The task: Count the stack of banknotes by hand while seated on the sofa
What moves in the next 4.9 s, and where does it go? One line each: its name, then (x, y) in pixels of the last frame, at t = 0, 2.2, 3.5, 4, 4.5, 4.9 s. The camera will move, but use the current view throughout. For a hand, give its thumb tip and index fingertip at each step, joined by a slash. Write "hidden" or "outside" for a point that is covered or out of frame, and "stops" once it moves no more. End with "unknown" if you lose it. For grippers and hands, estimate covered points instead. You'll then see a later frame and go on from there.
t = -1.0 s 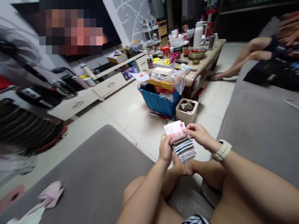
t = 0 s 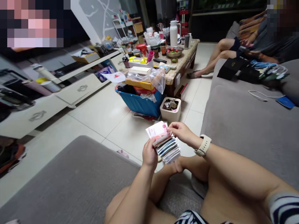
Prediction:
left hand: (156, 137)/(159, 136) (150, 139)/(153, 141) (149, 138)/(153, 142) (149, 138)/(154, 141) (149, 139)/(153, 143) (150, 137)/(155, 140)
right hand: (166, 128)/(170, 133) (176, 122)/(173, 130) unknown

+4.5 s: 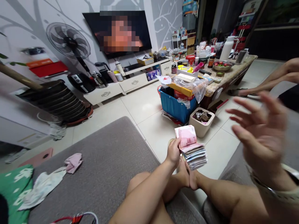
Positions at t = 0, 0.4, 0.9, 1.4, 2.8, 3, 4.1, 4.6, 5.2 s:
left hand: (180, 138)/(182, 143) (182, 136)/(185, 141) (186, 138)/(187, 139) (185, 138)/(186, 142) (188, 139)/(192, 141) (187, 139)/(191, 141) (182, 138)/(185, 141) (186, 140)/(189, 139) (188, 140)/(190, 139)
right hand: (220, 137)/(231, 111) (201, 138)/(199, 133) (202, 136)/(202, 141) (201, 137)/(204, 141) (201, 137)/(204, 143) (201, 137)/(204, 143) (203, 137)/(202, 141) (201, 139)/(203, 141) (200, 139)/(202, 142)

